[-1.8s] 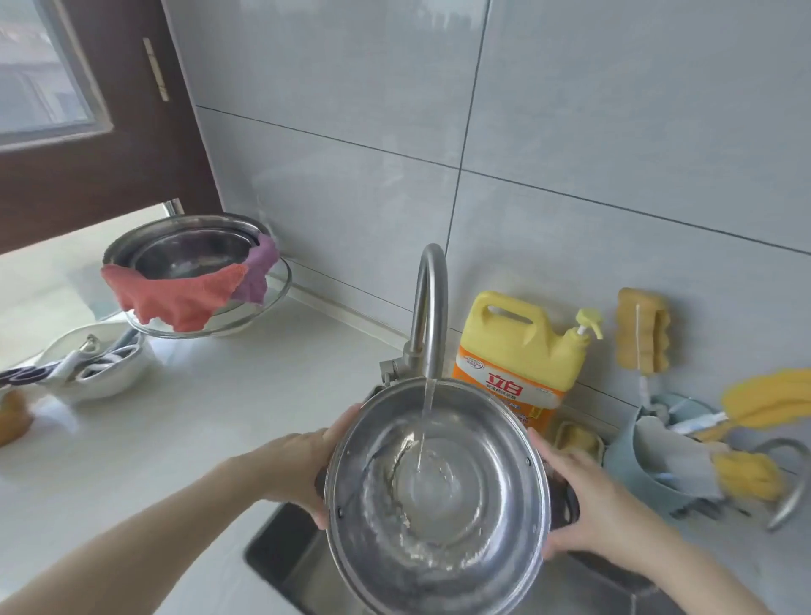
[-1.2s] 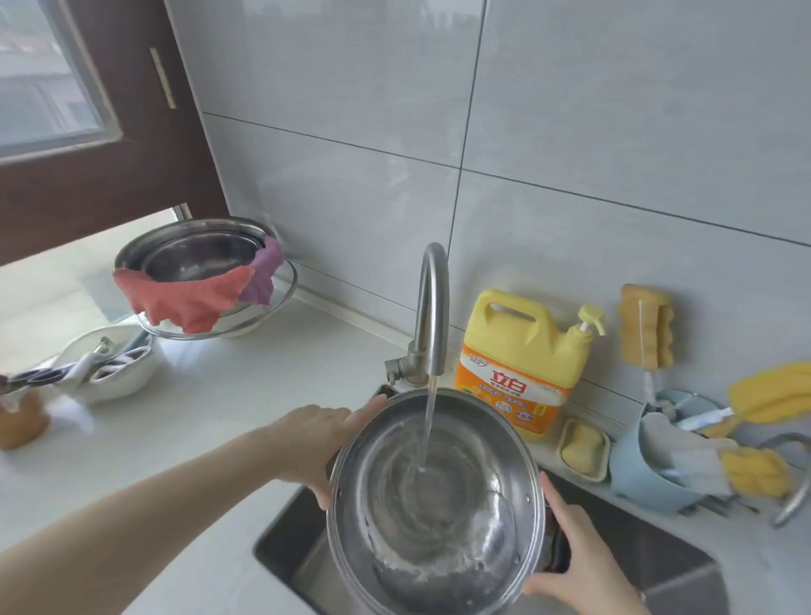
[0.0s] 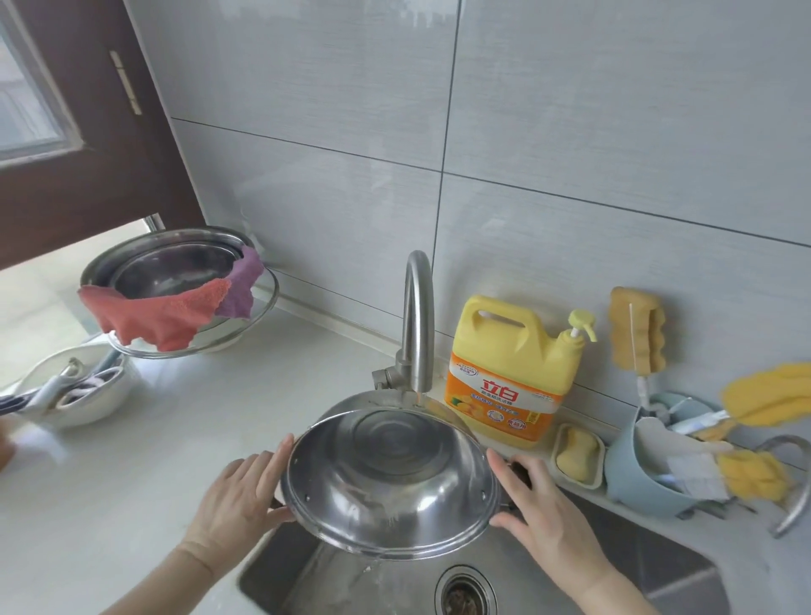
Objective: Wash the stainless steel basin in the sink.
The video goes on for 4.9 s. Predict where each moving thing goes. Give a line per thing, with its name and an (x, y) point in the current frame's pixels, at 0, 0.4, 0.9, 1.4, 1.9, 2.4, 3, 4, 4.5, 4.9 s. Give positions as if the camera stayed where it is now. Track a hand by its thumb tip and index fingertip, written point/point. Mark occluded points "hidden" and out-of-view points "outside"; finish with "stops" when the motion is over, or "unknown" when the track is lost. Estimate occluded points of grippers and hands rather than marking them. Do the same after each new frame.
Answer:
stainless steel basin with black handles: (390, 476) (489, 490) (394, 484) (437, 491) (463, 493) (368, 489) (490, 496) (440, 556) (429, 478) (453, 564)
left hand: (305, 502)/(284, 428) (380, 499)/(373, 408) (302, 509)/(292, 426) (342, 507)/(327, 412) (363, 490)/(344, 405) (282, 502)/(265, 426) (378, 485)/(365, 408) (326, 520)/(382, 473) (329, 499)/(357, 386) (328, 551)/(389, 455)
right hand: (498, 552)/(490, 441) (586, 537)/(592, 458) (499, 568)/(495, 451) (540, 591)/(539, 467) (570, 609)/(566, 474) (477, 555)/(474, 446) (591, 535)/(593, 461) outside/(510, 529) (517, 536)/(524, 425) outside/(533, 499)

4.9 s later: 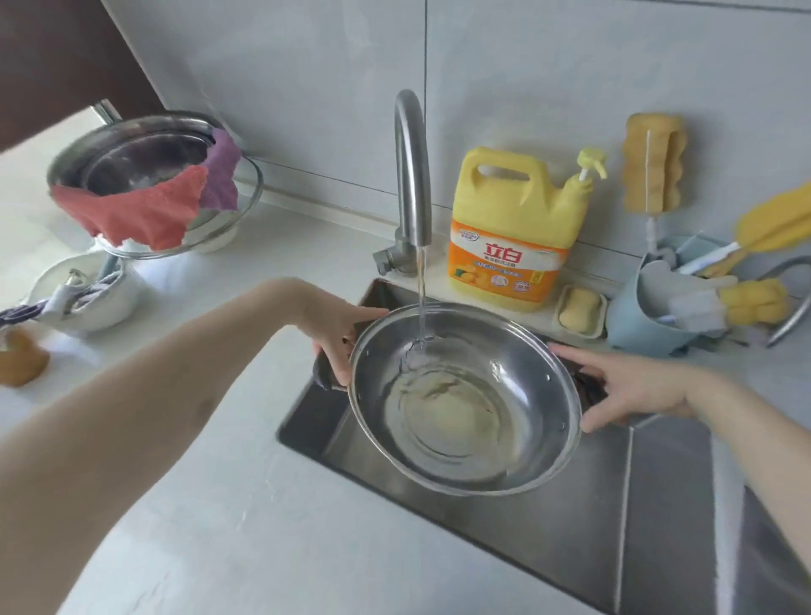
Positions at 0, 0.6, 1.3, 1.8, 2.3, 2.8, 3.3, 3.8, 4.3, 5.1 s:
stainless steel basin with black handles: (463, 399) (460, 369) (434, 353) (396, 330) (476, 338) (499, 396) (507, 451) stops
left hand: (348, 395)/(397, 320) (371, 399)/(382, 296) (350, 396)/(339, 303) (324, 358)/(283, 301) (376, 379)/(363, 293) (413, 426)/(416, 330) (428, 439)/(455, 374) (415, 395)/(407, 372) (385, 244)/(394, 259) (432, 459)/(448, 381)
right hand: (573, 433)/(536, 343) (552, 400)/(538, 298) (530, 412)/(526, 317) (503, 373)/(482, 286) (575, 420)/(563, 306) (587, 462)/(590, 372) (573, 490)/(587, 424) (571, 487)/(578, 418) stops

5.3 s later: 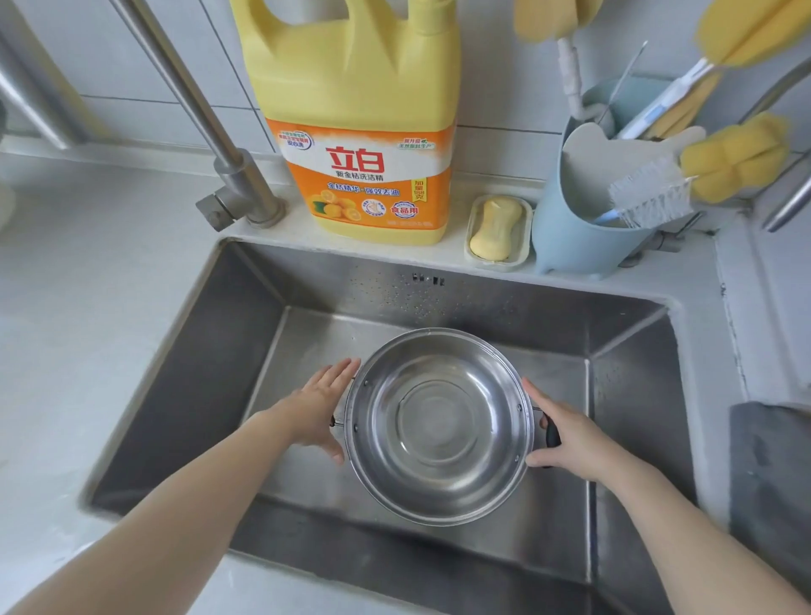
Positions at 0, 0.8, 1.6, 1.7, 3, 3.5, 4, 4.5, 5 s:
stainless steel basin with black handles: (438, 425) (411, 397) hidden hidden (428, 221) (609, 362) hidden hidden hidden
left hand: (340, 463)/(355, 355) (304, 457)/(261, 327) unknown
right hand: (522, 461)/(522, 375) (530, 473)/(556, 346) unknown

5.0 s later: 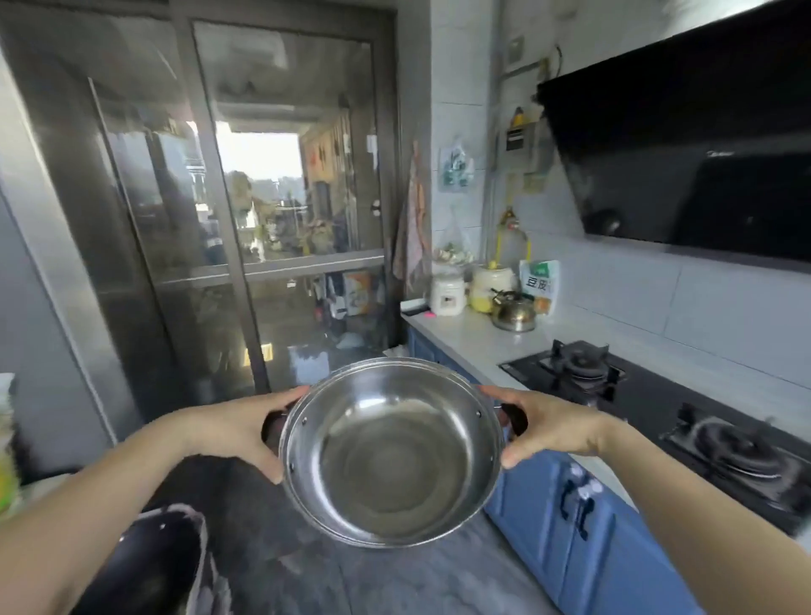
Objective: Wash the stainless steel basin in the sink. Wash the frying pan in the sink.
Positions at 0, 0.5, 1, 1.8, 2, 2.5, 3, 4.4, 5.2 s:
stainless steel basin with black handles: (392, 451) (519, 343) (513, 308) (491, 320) (491, 321) (493, 321) (497, 310) hidden hidden
left hand: (281, 488)/(322, 386) (450, 362)/(470, 318) (471, 326)/(482, 296) (460, 337)/(469, 319) (462, 336)/(470, 319) (464, 332)/(470, 320) (518, 302)/(505, 288) unknown
right hand: (502, 469)/(469, 391) (585, 372)/(569, 327) (557, 329)/(550, 304) (522, 334)/(519, 315) (522, 337)/(519, 319) (524, 334)/(532, 324) (590, 317)/(619, 309) unknown

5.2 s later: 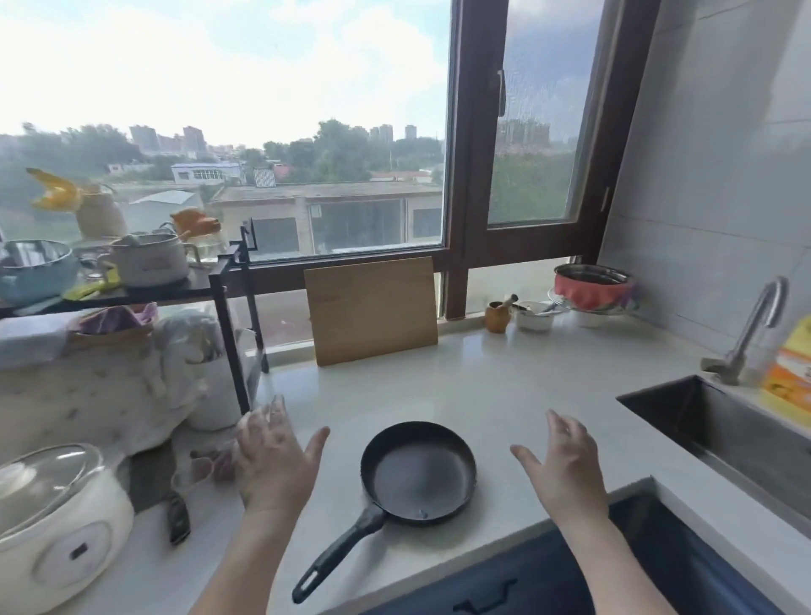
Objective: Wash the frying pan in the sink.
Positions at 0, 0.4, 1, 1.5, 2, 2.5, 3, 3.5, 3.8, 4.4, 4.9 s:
black frying pan: (418, 473) (418, 473) (422, 473) (425, 461) (524, 391) (716, 393) (794, 442) (777, 495) (747, 506) (737, 510) (736, 511)
left hand: (322, 425)/(272, 398) (367, 433)/(323, 415) (415, 505)/(369, 452) (422, 497)/(387, 430) (494, 413)/(493, 351) (670, 401)/(683, 347) (742, 427)/(752, 388) (722, 471)/(742, 437) (698, 481)/(711, 449) (727, 423)/(708, 405) (712, 362)/(714, 366)
right hand: (515, 446)/(551, 413) (485, 431)/(496, 400) (478, 475)/(447, 425) (483, 468)/(447, 417) (571, 423)/(565, 373) (772, 435)/(791, 392) outside outside (779, 546)/outside (765, 528)/outside (770, 542)/outside

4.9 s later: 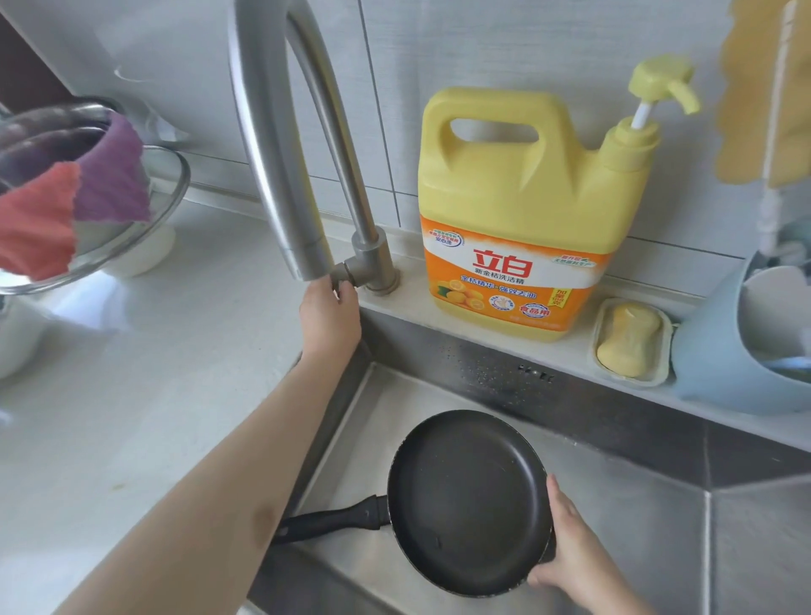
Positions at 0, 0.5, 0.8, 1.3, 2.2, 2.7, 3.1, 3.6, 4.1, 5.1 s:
black frying pan: (470, 502) (469, 500) (470, 499) (476, 502) (380, 481) (419, 515) (366, 474) (416, 408) (401, 417) (390, 419)
left hand: (335, 285)/(340, 297) (354, 313)/(347, 309) (393, 503)/(369, 442) (403, 540)/(398, 432) (274, 571)/(269, 397) (267, 597)/(338, 459) (234, 517)/(281, 355) (346, 487)/(241, 363) (332, 490)/(246, 366) (272, 480)/(278, 314)
right hand: (521, 576)/(556, 467) (521, 572)/(557, 465) (520, 573)/(552, 463) (535, 595)/(555, 464) (485, 597)/(511, 397) outside/(519, 401) outside/(493, 430) (527, 510)/(576, 333) (505, 514)/(546, 356) (479, 571)/(533, 363)

